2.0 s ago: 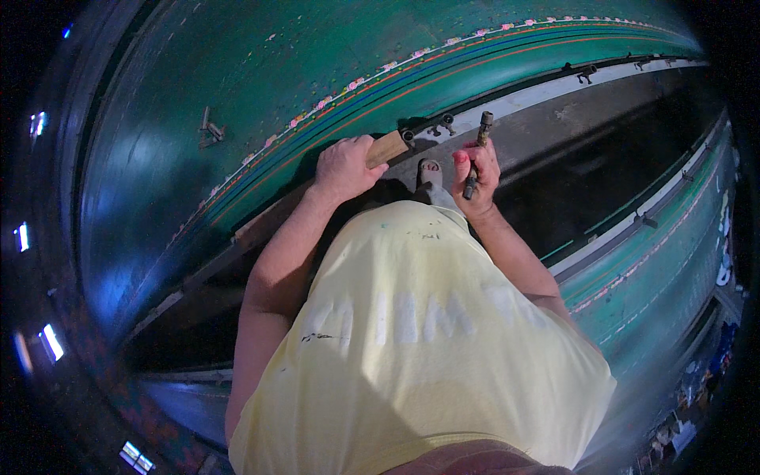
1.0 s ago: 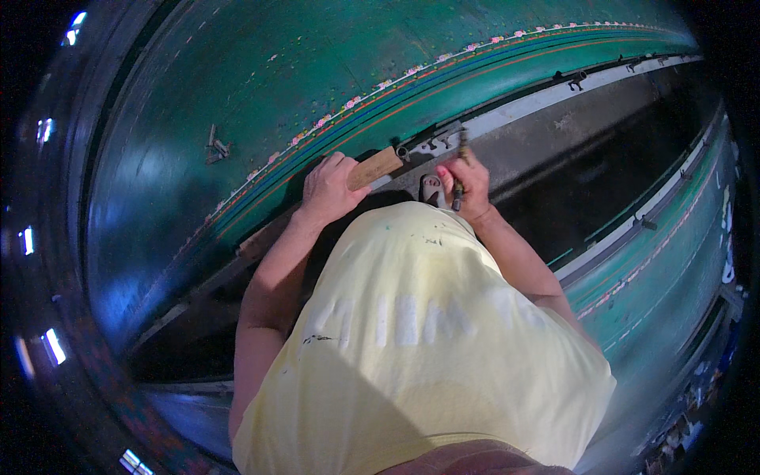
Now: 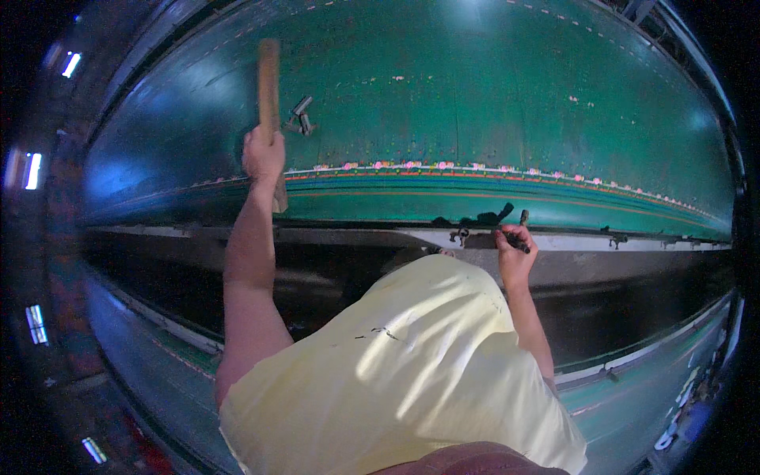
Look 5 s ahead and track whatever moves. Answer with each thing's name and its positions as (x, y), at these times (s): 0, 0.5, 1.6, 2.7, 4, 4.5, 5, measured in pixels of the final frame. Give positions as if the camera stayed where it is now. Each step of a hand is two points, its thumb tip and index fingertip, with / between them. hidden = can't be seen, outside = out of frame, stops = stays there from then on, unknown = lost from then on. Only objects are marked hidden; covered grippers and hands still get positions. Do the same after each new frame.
wooden stick: (270, 125) (329, 125) (542, 137) (535, 232) (538, 229) (538, 229) (545, 226)
Y-shaped socket wrench: (520, 233) (535, 239) (617, 265) (632, 250) (622, 241) (612, 241) (613, 243)
metal rail stop clamp: (508, 237) hidden (610, 258) (624, 243) (615, 236) (608, 235) (608, 233)
left hand: (278, 135)/(266, 127) (338, 129)/(325, 122) (549, 154)/(548, 132) (534, 245)/(539, 220) (531, 242)/(539, 218) (532, 243)/(540, 218) (590, 242)/(610, 215)
right hand: (496, 232)/(503, 230) (515, 241)/(521, 241) (604, 260)/(609, 250) (622, 246)/(629, 232) (611, 243)/(617, 229) (601, 244)/(608, 227) (605, 251)/(613, 226)

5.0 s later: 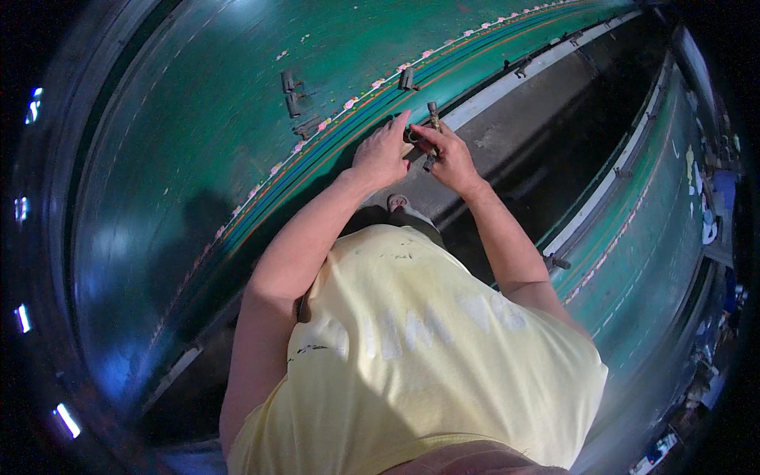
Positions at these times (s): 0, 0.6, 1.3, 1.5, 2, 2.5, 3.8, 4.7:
Y-shaped socket wrench: (433, 137) (438, 174) (435, 171) (436, 170) (439, 169) (428, 163) (410, 158) (415, 166)
metal rail stop clamp: (411, 137) (418, 150) (420, 147) (419, 147) (418, 153) (424, 153) (425, 145) (421, 145)
left hand: (405, 159)/(404, 114) (404, 154)/(406, 134) (404, 156)/(406, 136) (403, 155)/(405, 135) (406, 149)/(411, 132) (404, 149)/(409, 129) (408, 150)/(403, 138) (395, 157)/(400, 138)
right hand: (434, 151)/(414, 123) (439, 176)/(436, 162) (427, 169)/(420, 176) (430, 165)/(418, 170) (440, 177)/(440, 165) (431, 165)/(435, 159) (410, 165)/(417, 161) (417, 156)/(412, 171)

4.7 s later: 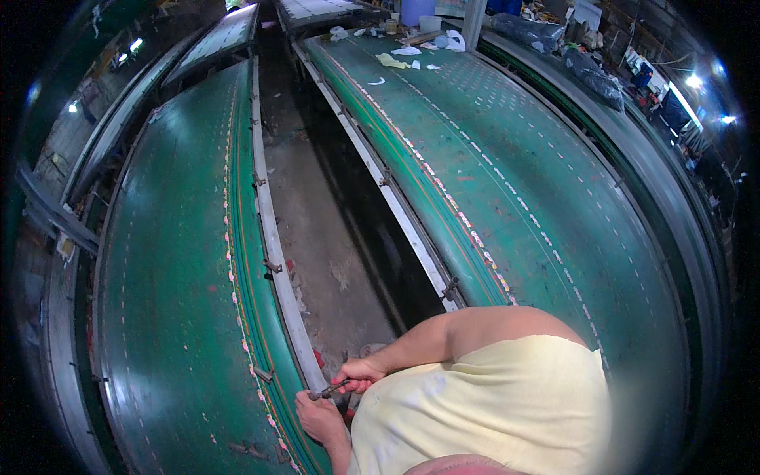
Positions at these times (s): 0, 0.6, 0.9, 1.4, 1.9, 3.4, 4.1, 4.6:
wooden stick: hidden (340, 466) (343, 463) (344, 462) (339, 464) outside outside (243, 416)
Y-shaped socket wrench: (337, 387) (361, 331) (334, 308) (326, 358) (327, 367) (302, 362) (318, 351) (313, 337)
left hand: (324, 403)/(309, 396) (324, 398)/(305, 397) (333, 405)/(315, 411) (333, 404)/(314, 410) (333, 405)/(314, 412) outside outside (247, 408)/(237, 422)
right hand: (330, 382)/(340, 391) (355, 346)/(351, 341) (328, 329)/(320, 324) (330, 379)/(338, 378) (328, 386)/(336, 385) (308, 372)/(300, 378) (320, 365)/(311, 372) (313, 346)/(301, 353)

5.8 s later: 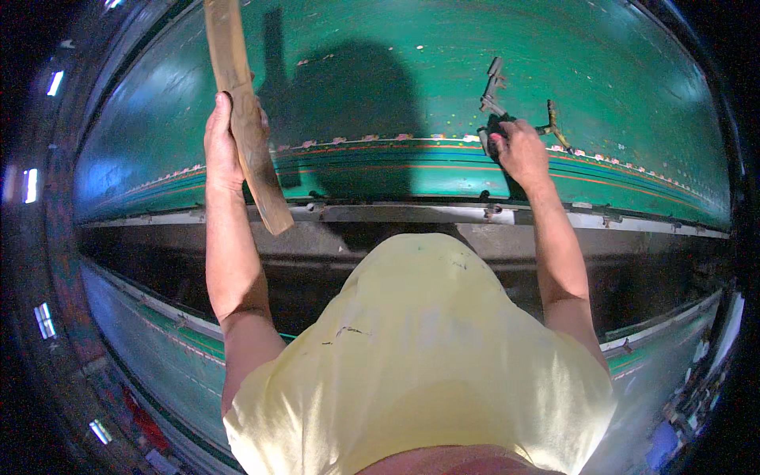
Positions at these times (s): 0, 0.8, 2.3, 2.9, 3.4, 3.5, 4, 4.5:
wooden stick: (246, 119) (369, 180) (421, 204) (423, 188) stops
metal rail stop clamp: (495, 140) (497, 199) (528, 216) hidden hidden hidden hidden hidden
left hand: (225, 94)/(247, 86) (386, 201)/(386, 174) (427, 217)/(425, 197) (504, 208)/(515, 183) (515, 205)/(524, 193) stops
right hand: (501, 140)/(504, 121) (499, 210)/(516, 199) (525, 216)/(530, 206) (527, 210)/(533, 194) (515, 214)/(522, 215) (516, 211)/(524, 213) (519, 207)/(523, 210) (521, 208)/(521, 208)

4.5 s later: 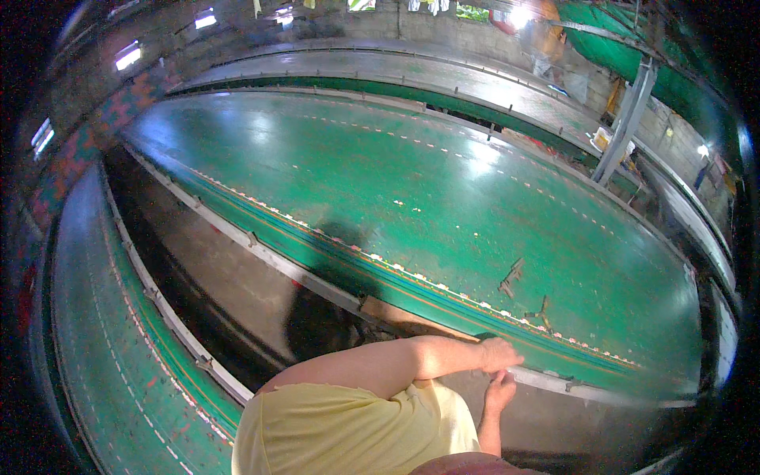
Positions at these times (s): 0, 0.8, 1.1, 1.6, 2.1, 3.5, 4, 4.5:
Y-shaped socket wrench: (541, 315) (541, 315) (541, 315) (538, 322) (499, 390) (492, 387) stops
metal rail stop clamp: hidden (542, 359) (523, 316) stops
right hand: (501, 371)/(500, 373) (534, 363)/(540, 357) (511, 322)/(521, 311) (540, 327)/(548, 316) (495, 391)/(507, 382) (489, 387)/(489, 387) (488, 384)/(489, 390) (487, 383)/(477, 389)

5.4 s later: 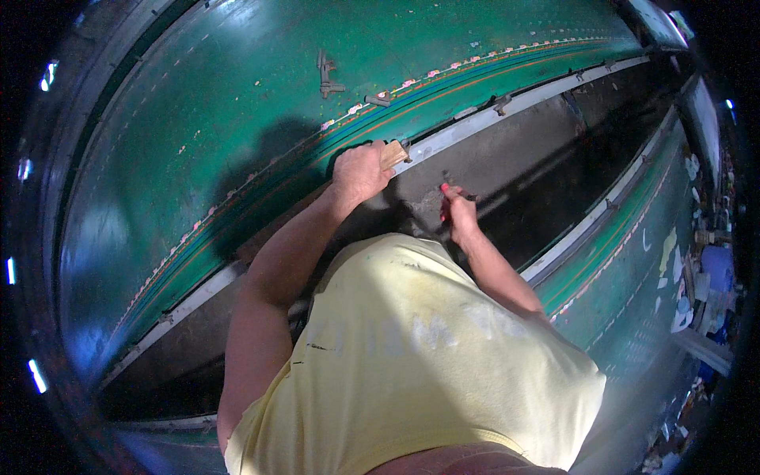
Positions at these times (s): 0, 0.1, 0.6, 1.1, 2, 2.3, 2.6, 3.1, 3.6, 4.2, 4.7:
wooden stick: (316, 197) (314, 197) (315, 201) (315, 194) (336, 130) (390, 107) (401, 108) (391, 104) (407, 102) (488, 102) (480, 117)
Y-shaped socket wrench: (452, 194) (469, 182) (433, 156) (445, 151) (508, 145) (502, 144) (521, 143) (500, 127) (560, 112) (565, 99) (552, 101)
left hand: (393, 173)/(377, 154) (392, 173)/(376, 155) (388, 180)/(373, 163) (373, 176)/(361, 157) (364, 130)/(354, 110) (418, 106)/(404, 88) (430, 109)/(412, 93) (420, 107)/(405, 85) (440, 103)/(428, 82) (516, 108)/(502, 95) (503, 117)/(491, 102)
right hand: (443, 184)/(441, 190) (455, 172)/(457, 172) (421, 161)/(423, 148) (436, 155)/(438, 140) (511, 142)/(511, 137) (500, 149)/(494, 144) (507, 136)/(508, 118) (485, 121)/(490, 105) (549, 103)/(552, 94) (556, 93)/(555, 82) (544, 97)/(540, 83)

